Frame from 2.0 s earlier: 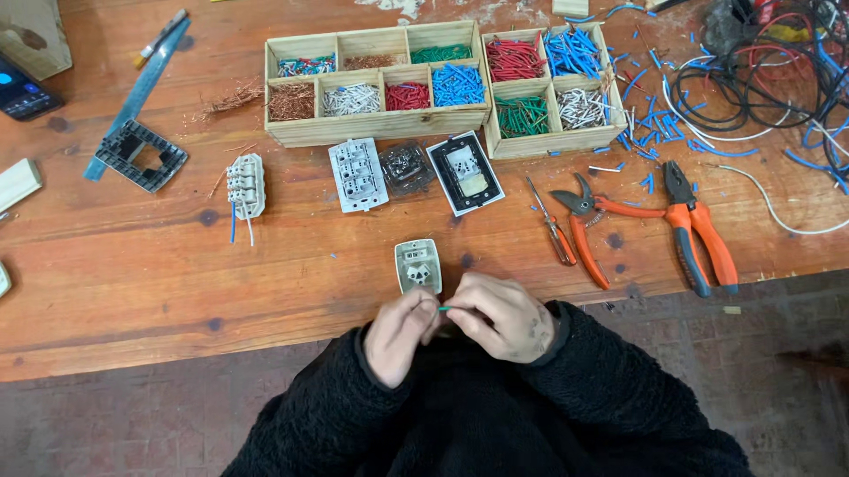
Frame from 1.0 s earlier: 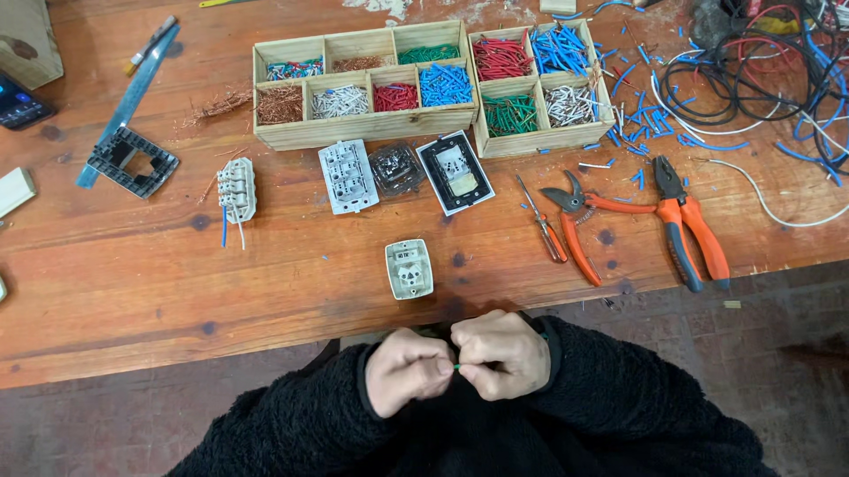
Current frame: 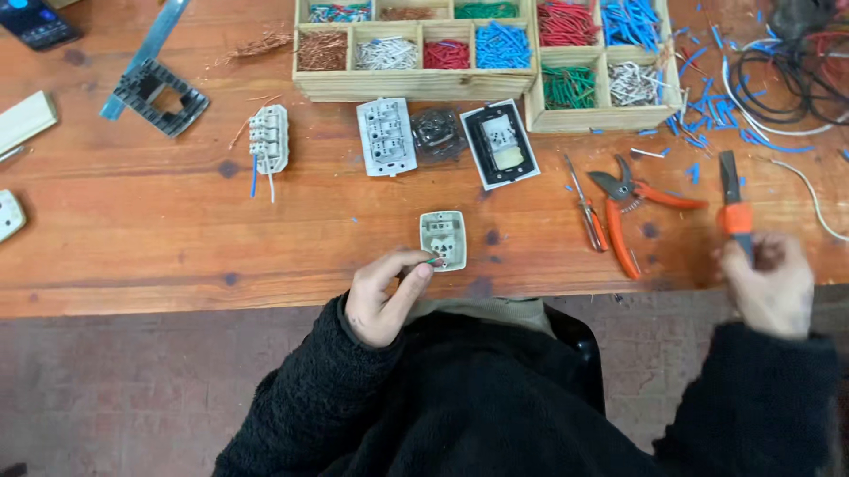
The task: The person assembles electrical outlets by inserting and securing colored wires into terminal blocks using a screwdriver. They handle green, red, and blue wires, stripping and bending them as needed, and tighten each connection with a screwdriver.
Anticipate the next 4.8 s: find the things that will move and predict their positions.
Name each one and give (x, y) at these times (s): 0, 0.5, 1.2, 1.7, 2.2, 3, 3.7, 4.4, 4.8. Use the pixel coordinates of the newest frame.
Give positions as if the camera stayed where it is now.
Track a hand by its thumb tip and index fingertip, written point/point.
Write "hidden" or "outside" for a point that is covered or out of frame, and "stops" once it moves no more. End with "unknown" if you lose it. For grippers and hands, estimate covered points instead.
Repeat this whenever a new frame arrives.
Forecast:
short green wire: (432, 261) (440, 279) (446, 285) (435, 281) (428, 277) (404, 231) (569, 82) hidden hidden
orange and grey pliers: (736, 216) (502, 318) (510, 329) (490, 344) (463, 341) (628, 293) (764, 197) (760, 191) (759, 190)
left hand: (423, 266)/(436, 258) (430, 276)/(435, 270) (433, 278)/(448, 273) (441, 287)/(464, 283) (421, 268)/(441, 283) (382, 222)/(412, 212) (560, 73)/(565, 76) (559, 69)/(566, 76) (590, 94)/(580, 93)
right hand: (729, 253)/(755, 241) (539, 354)/(490, 329) (534, 357)/(504, 351) (505, 377)/(468, 365) (475, 372)/(440, 357) (602, 311)/(622, 271) (732, 221)/(782, 185) (739, 213)/(783, 180) (732, 211)/(780, 176)

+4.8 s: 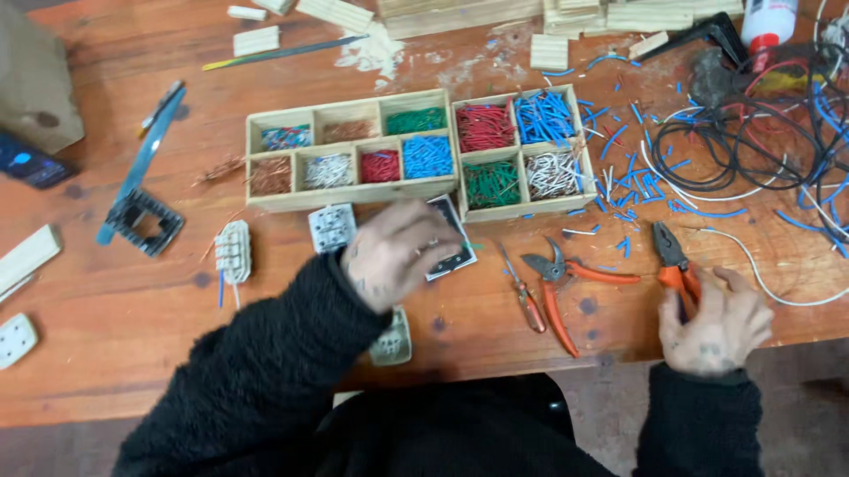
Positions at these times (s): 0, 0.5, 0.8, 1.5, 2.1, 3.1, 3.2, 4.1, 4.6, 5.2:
short green wire: (471, 246) (407, 362) (439, 339) (394, 370) (377, 368) (372, 365) (375, 365) (369, 359) (364, 356) (369, 338)
cream outlet box: (391, 339) (391, 339) (391, 339) (387, 330) (380, 330) (375, 333) (374, 335) (359, 336) (362, 327) (351, 328)
left hand: (461, 248)/(457, 242) (390, 381)/(388, 378) (355, 376)/(346, 365) (402, 369)/(371, 301) (395, 372)/(365, 301) (393, 377)/(362, 304) (394, 376)/(357, 305) (379, 352)/(343, 306) (374, 343)/(341, 303) (364, 340)/(334, 306)
right hand: (659, 292)/(696, 260) (430, 344)/(420, 336) (453, 332)/(448, 325) (397, 371)/(397, 364) (381, 372)/(379, 366) (381, 367)/(379, 363) (382, 370)/(384, 365) (372, 359)/(370, 358) (369, 360)/(366, 354) (496, 327)/(511, 300)

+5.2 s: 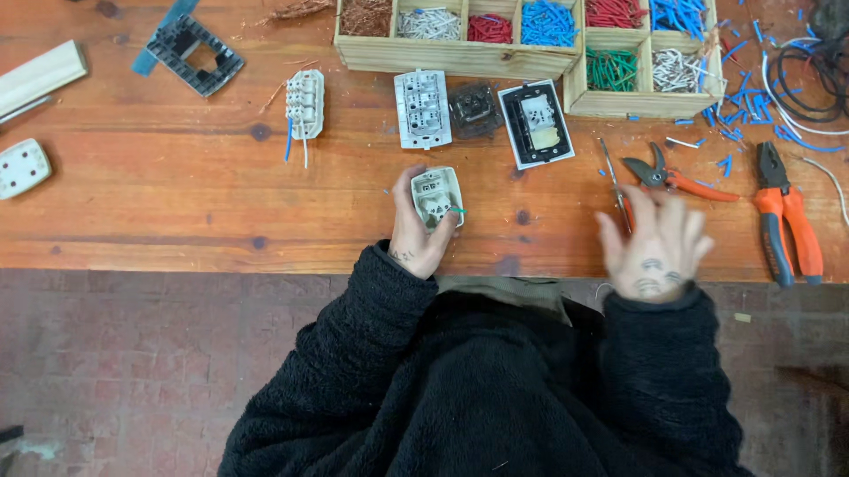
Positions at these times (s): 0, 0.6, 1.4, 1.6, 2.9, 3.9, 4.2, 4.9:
small orange screwdriver: (618, 193) (594, 210) (462, 218) (456, 209) (444, 193) (449, 182) (450, 179) (458, 173)
right hand: (595, 217)/(617, 190) (613, 226)/(626, 203) (476, 233)/(471, 219) (464, 221)/(459, 191) (466, 187)/(430, 159) (444, 182)/(450, 162) (437, 175)/(436, 147) (441, 178)/(448, 128)

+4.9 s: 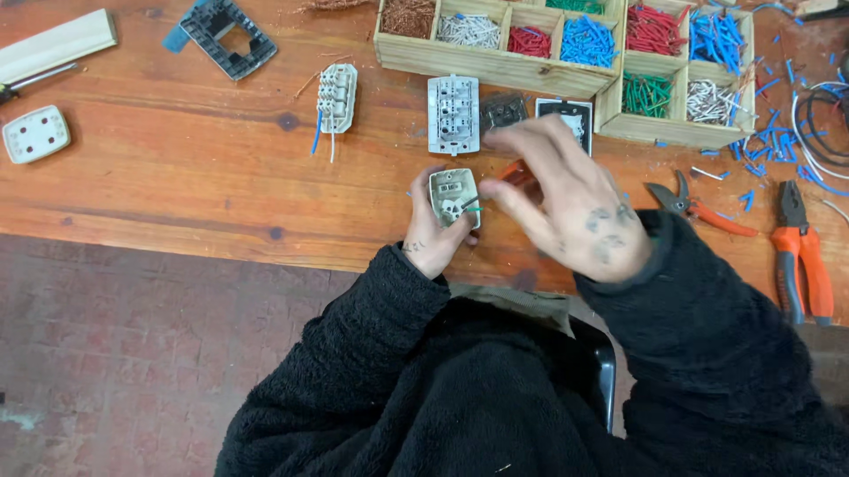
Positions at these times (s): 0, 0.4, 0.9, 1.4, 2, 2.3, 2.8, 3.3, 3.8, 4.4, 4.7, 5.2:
small orange screwdriver: (501, 183) (495, 190) (487, 190) (486, 190) (486, 190) (491, 181) (490, 187) (489, 194) (485, 191) (496, 177) (476, 195) (474, 189)
right hand: (485, 186)/(496, 137) (504, 179)/(506, 158) (501, 199)/(493, 173) (453, 194)/(519, 195) (476, 196)/(495, 187) (461, 197)/(492, 165) (465, 194)/(508, 182) (502, 203)/(480, 177) (497, 204)/(483, 172) (465, 190)/(506, 172) (509, 194)/(479, 181) (477, 203)/(463, 158)

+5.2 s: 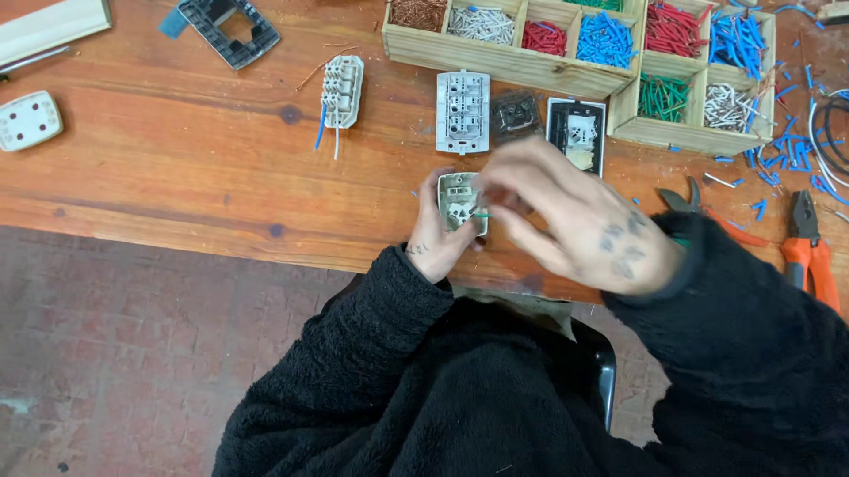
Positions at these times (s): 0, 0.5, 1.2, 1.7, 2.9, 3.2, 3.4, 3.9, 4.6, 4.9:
small orange screwdriver: (488, 197) (505, 183) (493, 200) (511, 204) (499, 202) (514, 187) (517, 196) (507, 180) (657, 249) (634, 234)
left hand: (476, 223)/(453, 173) (477, 223)/(456, 176) (477, 225)/(458, 175) (488, 219)/(459, 175) (478, 225)/(457, 173) (479, 224)/(457, 173) (471, 227)/(455, 167) (461, 235)/(457, 167) (453, 236)/(449, 160) (444, 211)/(438, 158)
right hand: (491, 213)/(478, 165) (487, 204)/(502, 150) (502, 212)/(487, 175) (476, 222)/(557, 208) (522, 204)/(502, 184) (489, 206)/(532, 184) (513, 209)/(507, 172) (496, 193)/(504, 164) (664, 260)/(685, 259) (640, 251)/(649, 245)

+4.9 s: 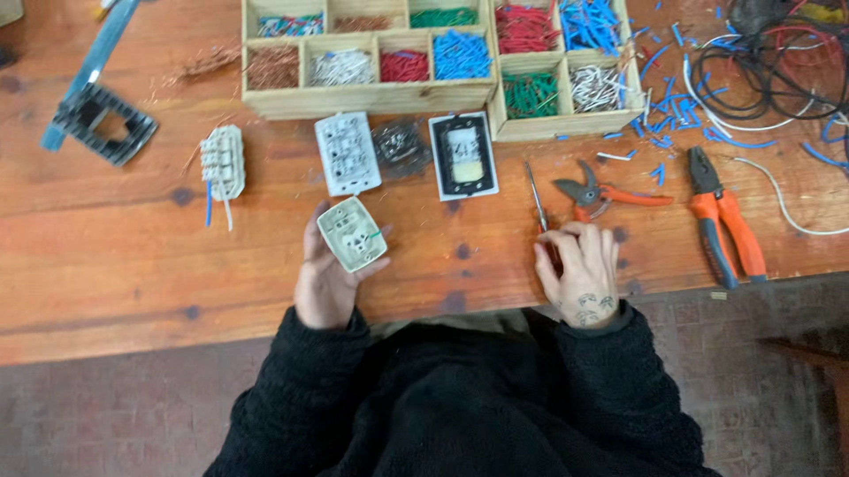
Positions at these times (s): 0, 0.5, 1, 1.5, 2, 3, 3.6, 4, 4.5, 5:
short green wire: (377, 233) (366, 223) (364, 213) (368, 212) (363, 202) (361, 204) (348, 226) stops
short red wire: hidden hidden hidden hidden (528, 8) (536, 25) (446, 260) (424, 270) (440, 277) (439, 280)
left hand: (339, 255)/(327, 204) (348, 276)/(319, 209) (357, 253)/(336, 196) (361, 252)/(336, 195) (360, 254)/(329, 213) (366, 257)/(323, 213) (366, 270)/(320, 239) (399, 304)/(386, 287) (432, 287)/(432, 276) (431, 286)/(433, 286)
right hand: (543, 245)/(548, 238) (558, 97)/(561, 91) (580, 73)/(583, 58) (517, 47)/(529, 24) (531, 9)/(533, 6) (547, 37)/(529, 31) (464, 261)/(460, 250) (439, 269)/(436, 259) (448, 271)/(447, 261) (455, 272)/(458, 250)

